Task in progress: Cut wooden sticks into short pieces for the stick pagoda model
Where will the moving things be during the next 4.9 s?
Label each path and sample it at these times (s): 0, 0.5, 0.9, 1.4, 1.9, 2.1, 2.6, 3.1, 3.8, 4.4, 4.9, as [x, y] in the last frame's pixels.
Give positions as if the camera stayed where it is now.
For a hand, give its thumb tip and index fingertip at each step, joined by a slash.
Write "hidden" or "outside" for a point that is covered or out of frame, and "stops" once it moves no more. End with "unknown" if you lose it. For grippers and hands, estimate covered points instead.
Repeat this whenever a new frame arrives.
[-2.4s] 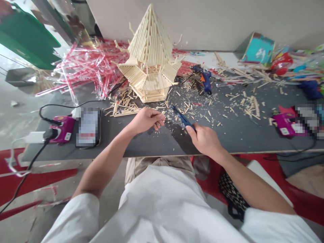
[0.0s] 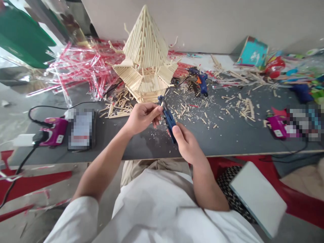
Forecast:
blue ratchet cutter: [169, 120] [165, 117] [164, 115] [164, 114] [163, 114] [164, 113] [164, 113] [175, 108] [186, 104] [195, 106] [195, 104]
short wooden stick: [162, 105] [157, 101] [156, 102] [156, 101] [155, 102] [156, 102] [157, 102] [156, 102] [165, 109] [168, 111] [170, 116]
left hand: [165, 108]/[159, 117] [158, 104]/[156, 112] [157, 104]/[155, 113] [157, 103]/[154, 115] [155, 104]/[151, 115] [155, 104]/[152, 116] [155, 105]/[153, 117] [156, 105]/[156, 115] [166, 111]/[169, 117] [167, 115]/[170, 110] [169, 117]/[167, 115]
right hand: [174, 126]/[167, 130] [169, 124]/[166, 128] [167, 123]/[166, 131] [167, 122]/[166, 132] [167, 123]/[166, 133] [167, 123]/[166, 132] [165, 125]/[165, 132] [175, 120]/[174, 129] [166, 118]/[168, 121] [170, 114]/[173, 112] [172, 115]/[175, 114]

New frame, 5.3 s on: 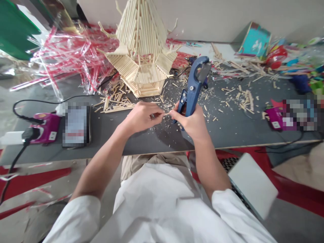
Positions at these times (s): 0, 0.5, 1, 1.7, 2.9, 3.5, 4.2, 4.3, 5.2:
blue ratchet cutter: [193, 91] [196, 91] [202, 91] [194, 89] [173, 91] [175, 90] [174, 116] [173, 115] [170, 112]
short wooden stick: [167, 113] [169, 113] [172, 110] [171, 114] [167, 117] [168, 111] [163, 103] stops
left hand: [161, 115]/[163, 118] [163, 115]/[164, 117] [169, 109]/[169, 110] [171, 110]/[169, 119] [170, 120]/[167, 124] [170, 115]/[167, 120] [168, 107]/[164, 113] [168, 107]/[164, 113] [167, 105]/[162, 113]
right hand: [169, 111]/[174, 110] [171, 110]/[176, 108] [175, 108]/[180, 106] [171, 108]/[176, 107] [166, 115]/[169, 111] [167, 109]/[170, 110] [176, 116]/[177, 129] [176, 115]/[177, 128] [173, 116]/[175, 127]

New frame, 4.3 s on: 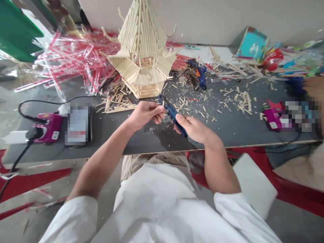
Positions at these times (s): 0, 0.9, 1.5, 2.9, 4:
blue ratchet cutter: [173, 115] [169, 112] [169, 112] [167, 112] [170, 112]
left hand: [168, 108]/[164, 114] [167, 105]/[162, 113] [166, 106]/[162, 113] [165, 104]/[160, 114] [161, 105]/[160, 115]

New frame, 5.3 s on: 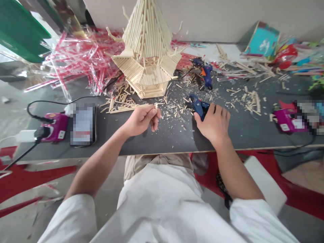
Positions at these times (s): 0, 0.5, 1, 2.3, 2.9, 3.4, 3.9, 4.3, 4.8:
short wooden stick: [156, 107] [159, 107] [161, 112] [162, 113] [162, 114] [162, 114] [161, 117] [163, 120] [163, 114]
left hand: [157, 110]/[158, 119] [158, 111]/[158, 119] [157, 116]/[155, 121] [159, 118]/[156, 124] [160, 116]/[155, 126] [160, 116]/[154, 125] [161, 119]/[153, 127] [163, 121]/[153, 129] [157, 107]/[155, 119]
right hand: [197, 114]/[211, 106] [158, 109]/[159, 109] [164, 112]/[164, 115] [162, 114]/[163, 115] [163, 113]/[162, 116] [164, 112]/[162, 116] [164, 116]/[162, 119] [164, 119]/[163, 121] [166, 111]/[165, 111]

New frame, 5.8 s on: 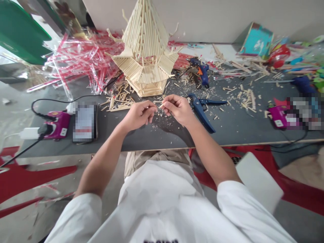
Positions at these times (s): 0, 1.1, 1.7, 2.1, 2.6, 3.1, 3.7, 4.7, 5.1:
short wooden stick: [161, 106] [158, 106] [159, 108] [159, 108] [159, 108] [160, 107] [159, 108] [157, 118] [157, 120]
left hand: [155, 109]/[156, 112] [156, 108]/[154, 107] [162, 108]/[163, 113] [163, 109]/[163, 113] [163, 111]/[163, 116] [160, 110]/[161, 115] [151, 112]/[161, 108] [148, 111]/[148, 113] [148, 107]/[149, 108]
right hand: [163, 102]/[163, 103] [158, 105]/[161, 99] [158, 105]/[161, 101] [158, 107]/[160, 109] [158, 110]/[160, 110] [159, 111]/[161, 110] [160, 110]/[158, 111] [158, 118]/[158, 119] [164, 110]/[164, 111]

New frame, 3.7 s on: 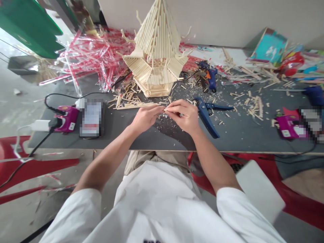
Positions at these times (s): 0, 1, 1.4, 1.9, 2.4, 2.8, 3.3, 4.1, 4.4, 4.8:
blue ratchet cutter: [205, 114] [205, 114] [205, 114] [205, 114] [205, 114] [205, 114] [205, 114] [205, 114] [206, 113] [209, 107]
short wooden stick: [165, 110] [163, 119] [162, 121] [162, 121] [162, 121] [162, 121] [162, 121] hidden hidden hidden
short wooden stick: hidden hidden [154, 108] [168, 111] [175, 110] [176, 109] [175, 108] [170, 108] [167, 103] [170, 101]
left hand: [157, 113]/[167, 110] [154, 112]/[154, 114] [154, 108]/[155, 109] [169, 117]/[174, 112] [172, 117]/[174, 107] [173, 116]/[179, 106] [174, 115]/[176, 108] [169, 110]/[171, 108] [170, 106]/[167, 107] [175, 105]/[173, 105]
right hand: [166, 112]/[165, 113] [163, 119]/[163, 121] [170, 112]/[170, 113] [166, 113]/[167, 110] [178, 111]/[175, 104] [179, 106]/[179, 108] [176, 107]/[176, 109] [186, 103]/[185, 110] [196, 121]/[209, 102] [210, 113]/[212, 110]

